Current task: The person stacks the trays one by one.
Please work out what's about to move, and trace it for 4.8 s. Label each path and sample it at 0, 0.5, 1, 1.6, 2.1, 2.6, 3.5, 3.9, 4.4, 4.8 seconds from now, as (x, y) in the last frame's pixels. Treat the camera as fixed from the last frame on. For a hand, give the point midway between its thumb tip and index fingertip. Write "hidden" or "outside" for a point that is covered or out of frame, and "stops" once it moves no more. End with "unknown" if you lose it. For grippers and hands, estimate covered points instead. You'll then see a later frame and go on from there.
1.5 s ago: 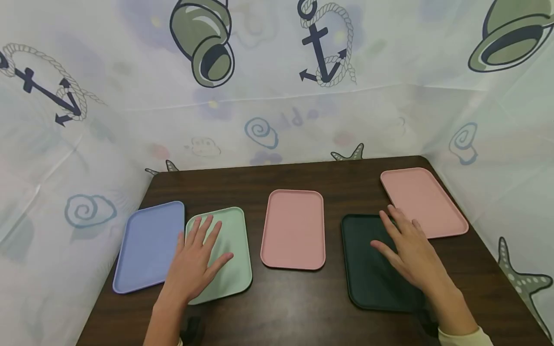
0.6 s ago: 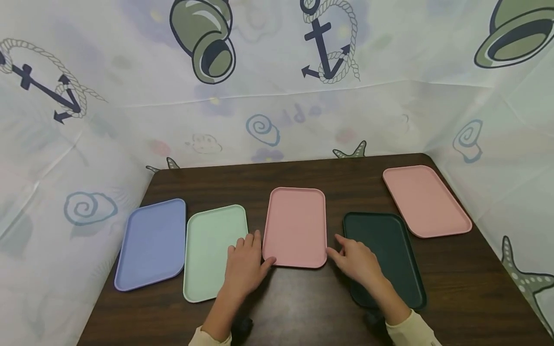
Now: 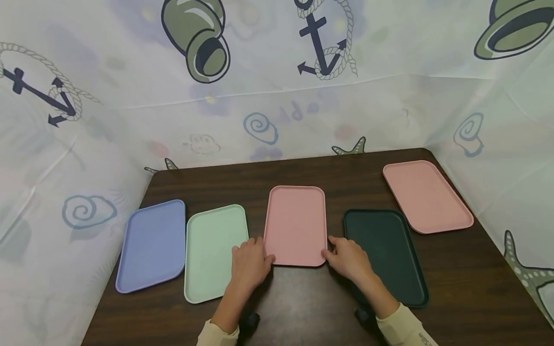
pink tray: (296, 226) (296, 228) (293, 227) (293, 216) (293, 213) (290, 210) (291, 209) (291, 209) (291, 201) (291, 201)
left hand: (261, 251) (262, 256) (261, 258) (261, 244) (260, 239) (259, 237) (260, 237) (261, 237) (263, 240) (268, 247)
right hand: (318, 244) (318, 246) (318, 244) (316, 231) (313, 225) (311, 223) (310, 222) (311, 223) (321, 228) (373, 241)

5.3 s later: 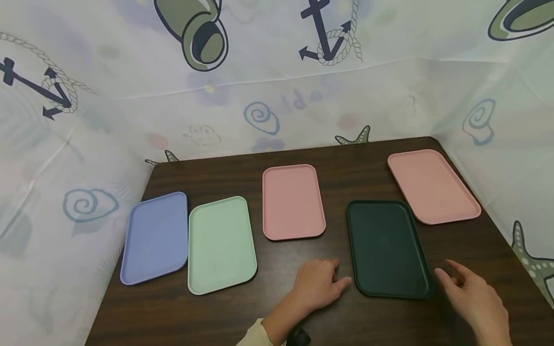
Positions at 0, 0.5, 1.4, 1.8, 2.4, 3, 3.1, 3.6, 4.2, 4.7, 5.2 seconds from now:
dark green tray: (389, 248) (389, 247) (387, 247) (383, 243) (361, 233) (327, 240) (320, 242) (300, 239) (295, 230) (296, 224) (296, 218)
left hand: (335, 277) (350, 275) (346, 265) (341, 259) (320, 253) (290, 264) (284, 268) (263, 264) (257, 252) (258, 246) (258, 238)
right hand: (433, 264) (420, 275) (414, 276) (412, 276) (391, 263) (358, 266) (350, 267) (328, 261) (321, 250) (321, 243) (320, 236)

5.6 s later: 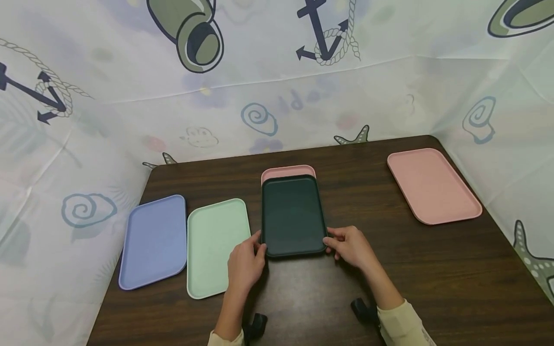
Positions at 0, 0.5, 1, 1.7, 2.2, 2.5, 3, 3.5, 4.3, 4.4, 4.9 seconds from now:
dark green tray: (293, 216) (291, 213) (292, 209) (292, 206) (292, 204) (293, 203) (292, 202) (292, 203) (285, 202) stops
left hand: (256, 237) (256, 232) (256, 229) (257, 225) (257, 223) (257, 223) (257, 224) (258, 228) (207, 264) (192, 272) (174, 287)
right hand: (317, 234) (316, 230) (316, 226) (315, 223) (315, 221) (315, 220) (315, 220) (314, 221) (306, 232) (299, 236) (267, 249)

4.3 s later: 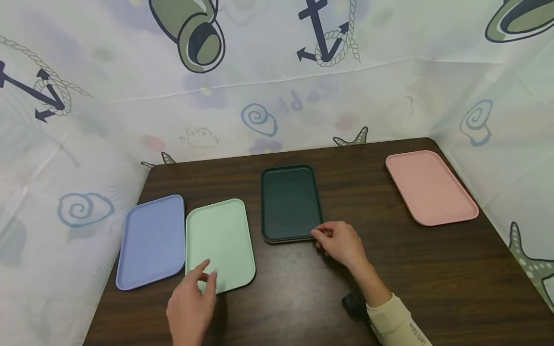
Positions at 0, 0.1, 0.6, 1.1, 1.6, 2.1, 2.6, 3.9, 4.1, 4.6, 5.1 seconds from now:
mint green tray: (220, 246) (220, 246) (220, 246) (219, 247) (220, 247) (221, 248) (224, 248) (261, 240) (271, 241) (289, 245) (291, 240)
left hand: (207, 265) (191, 272) (173, 287) (179, 282) (180, 282) (182, 285) (187, 286) (224, 275) (234, 275) (249, 276) (253, 270)
right hand: (305, 232) (298, 236) (267, 250) (250, 272) (244, 265) (246, 272) (251, 259) (291, 260) (301, 264) (316, 272) (318, 267)

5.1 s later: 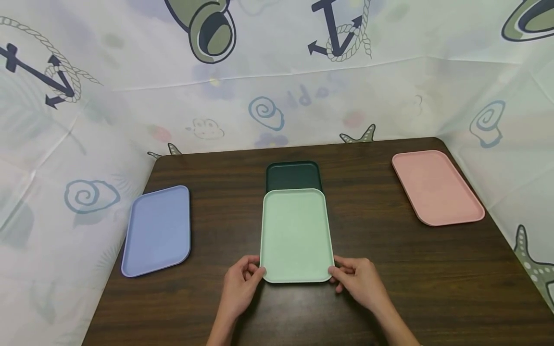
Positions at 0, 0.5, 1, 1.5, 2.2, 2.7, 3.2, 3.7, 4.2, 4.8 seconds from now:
mint green tray: (296, 235) (296, 229) (296, 220) (296, 209) (296, 201) (296, 199) stops
left hand: (257, 263) (257, 257) (258, 246) (260, 235) (259, 226) (259, 223) stops
right hand: (322, 262) (321, 255) (321, 245) (321, 233) (319, 224) (319, 221) (319, 219) stops

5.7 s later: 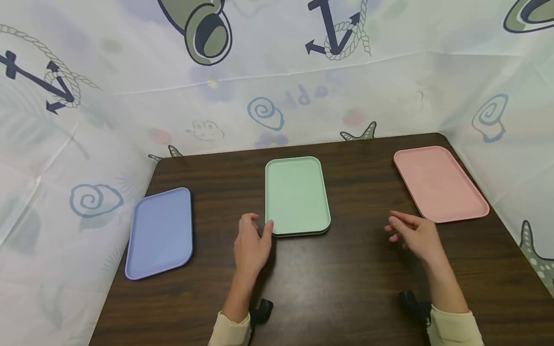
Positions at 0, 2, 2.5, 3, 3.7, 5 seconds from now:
pink tray: (441, 184) (439, 181) (434, 182) (430, 184) (428, 197) (378, 195)
left hand: (260, 219) (402, 218) (403, 216) (401, 215) (388, 216) (337, 228)
right hand: (382, 214) (476, 208) (466, 210) (457, 217) (449, 231) (408, 235)

